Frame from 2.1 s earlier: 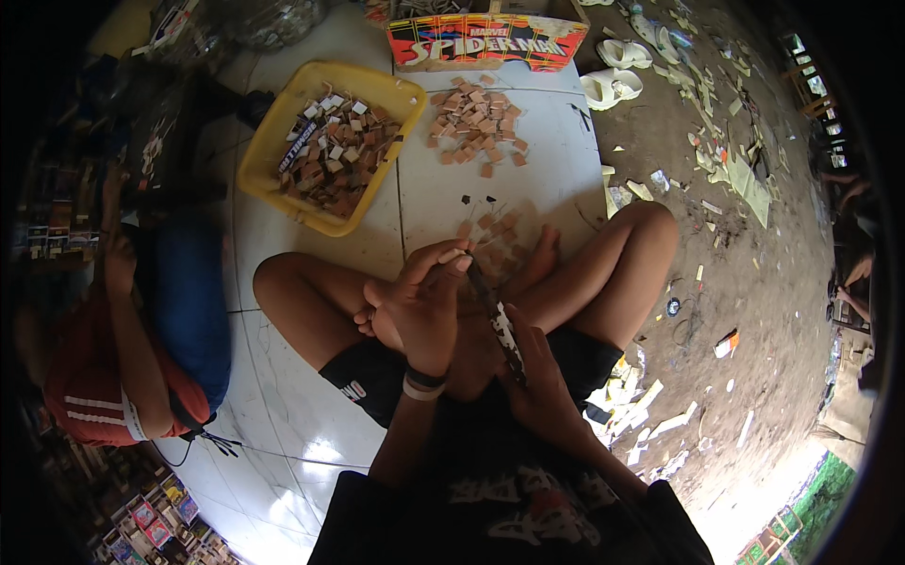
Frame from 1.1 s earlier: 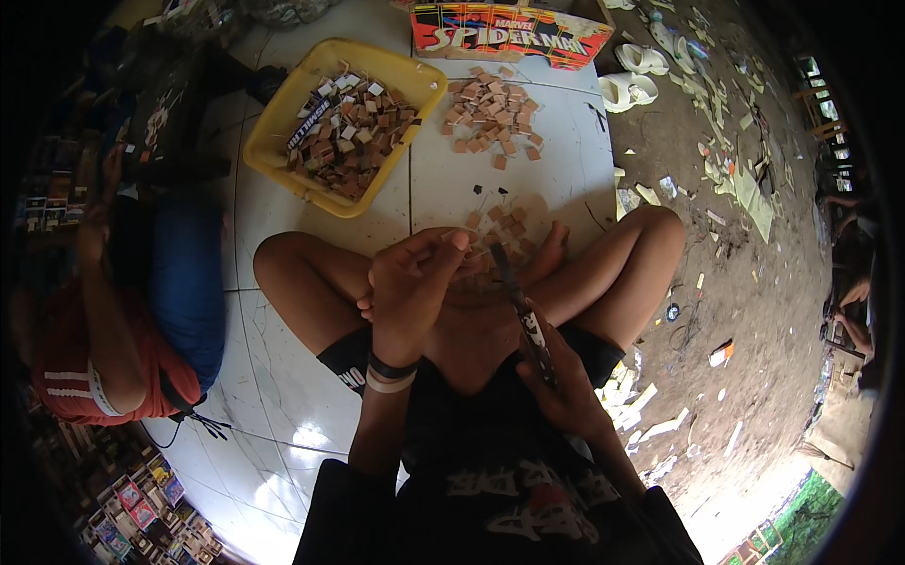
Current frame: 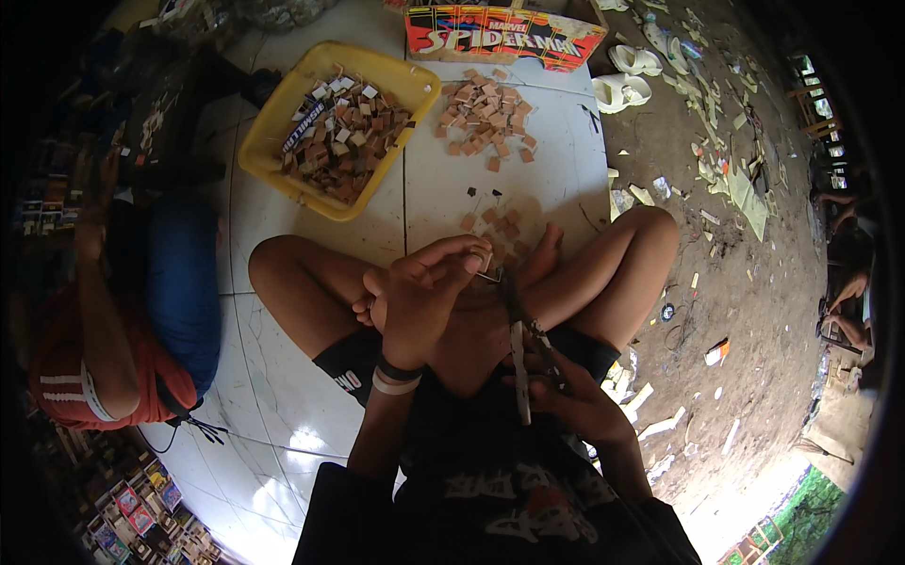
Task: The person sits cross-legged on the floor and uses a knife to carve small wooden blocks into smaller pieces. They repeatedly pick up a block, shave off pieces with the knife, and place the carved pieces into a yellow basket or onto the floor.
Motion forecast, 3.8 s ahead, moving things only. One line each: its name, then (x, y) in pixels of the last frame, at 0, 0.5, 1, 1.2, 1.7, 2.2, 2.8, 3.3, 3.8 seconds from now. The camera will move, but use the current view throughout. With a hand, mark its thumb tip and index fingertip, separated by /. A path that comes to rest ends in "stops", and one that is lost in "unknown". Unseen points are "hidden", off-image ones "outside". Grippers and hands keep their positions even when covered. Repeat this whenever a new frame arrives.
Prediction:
metal cutting pliers with worn handles: (520, 325) (525, 319) (528, 321) (525, 319) (516, 337) (500, 354) (506, 355) (505, 367) (565, 302)
small brown square piece with pin: (482, 264) (493, 269) (495, 268) (493, 269) (494, 286) (470, 306) (478, 310) (482, 325) hidden
left hand: (478, 260)/(481, 241) (485, 272)/(490, 247) (486, 272)/(491, 247) (485, 272)/(490, 248) (482, 293)/(490, 272) (448, 312)/(459, 301) (469, 322)/(476, 303) (466, 332)/(477, 319) (455, 244)/(455, 222)
right hand: (531, 389)/(520, 343) (534, 391)/(520, 345) (531, 393)/(522, 342) (530, 394)/(520, 344) (516, 402)/(502, 377) (509, 408)/(489, 397) (509, 410)/(497, 391) (494, 410)/(504, 397) (546, 344)/(543, 334)

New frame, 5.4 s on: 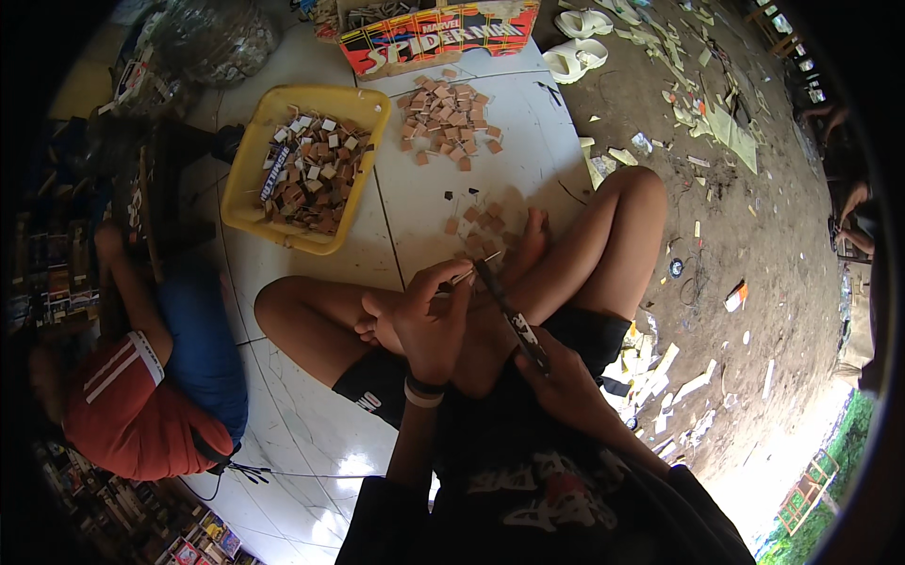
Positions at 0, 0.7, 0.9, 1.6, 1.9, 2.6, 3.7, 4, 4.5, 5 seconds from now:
metal cutting pliers with worn handles: (512, 316) (511, 320) (509, 321) (528, 282) (522, 310) (510, 310) (507, 340) (526, 327) (517, 326) (517, 325)
small brown square piece with pin: (461, 277) (458, 277) (458, 280) (444, 258) (425, 260) (438, 270) (449, 271) (462, 276) (470, 281) (476, 287)
left hand: (466, 277)/(461, 262) (464, 285)/(456, 268) (466, 284)/(455, 266) (439, 269)/(427, 251) (423, 261)/(418, 247) (439, 273)/(430, 253) (446, 277)/(452, 257) (457, 280)/(457, 260) (471, 290)/(472, 269) (471, 297)/(473, 278)
right hand: (520, 359)/(520, 329) (518, 363)/(516, 328) (513, 370)/(508, 327) (542, 332)/(538, 274) (540, 345)/(531, 293) (523, 349)/(515, 300) (523, 390)/(508, 388) (528, 376)/(518, 344) (529, 379)/(513, 363) (528, 379)/(517, 367)

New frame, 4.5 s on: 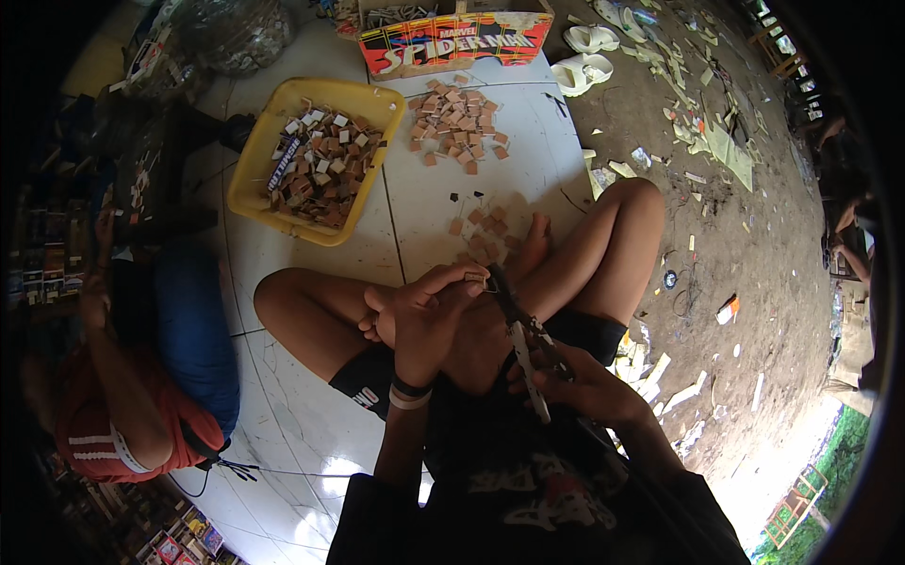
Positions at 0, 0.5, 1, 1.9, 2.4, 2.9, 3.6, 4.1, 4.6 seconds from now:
metal cutting pliers with worn handles: (520, 325) (519, 324) (531, 314) (551, 288) (519, 294) (523, 297) (513, 301) (518, 278) (519, 302)
small brown square piece with pin: hidden hidden hidden (454, 229) (465, 256) (471, 256) (465, 256) (449, 254) (452, 274)
left hand: (477, 288)/(479, 267) (476, 295)/(479, 276) (481, 300)/(485, 282) (460, 232)/(450, 222) (469, 259)/(466, 249) (471, 262)/(470, 251) (468, 262)/(466, 242) (448, 260)/(447, 246) (441, 260)/(450, 257)
right hand: (531, 376)/(514, 362) (528, 378)/(517, 366) (537, 345)/(542, 326) (550, 323)/(550, 292) (526, 332)/(525, 298) (530, 336)/(528, 297) (519, 350)/(512, 296) (538, 324)/(528, 264) (535, 340)/(520, 285)

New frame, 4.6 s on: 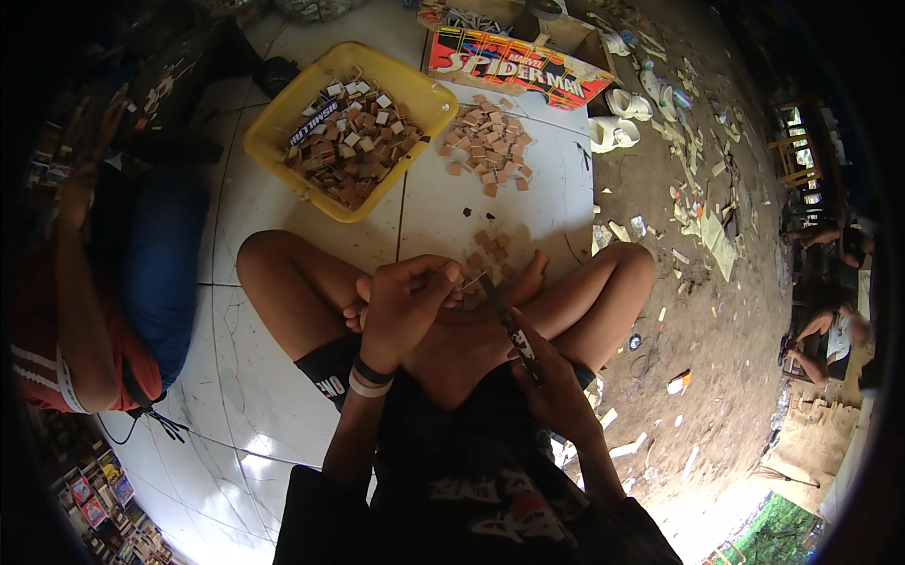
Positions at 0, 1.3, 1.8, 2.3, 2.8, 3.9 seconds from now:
small brown square piece with pin: (458, 285) (448, 272) (465, 266) (486, 280) stops
left hand: (453, 269)/(459, 268) (474, 275)/(474, 259) (467, 271)/(473, 258) (482, 284)/(487, 269) (487, 291)/(490, 274) (490, 285)/(491, 273)
right hand: (517, 368)/(518, 313) (512, 371)/(514, 317) (517, 395)/(492, 377) (516, 388)/(507, 351) (518, 389)/(506, 354) (512, 351)/(516, 342)

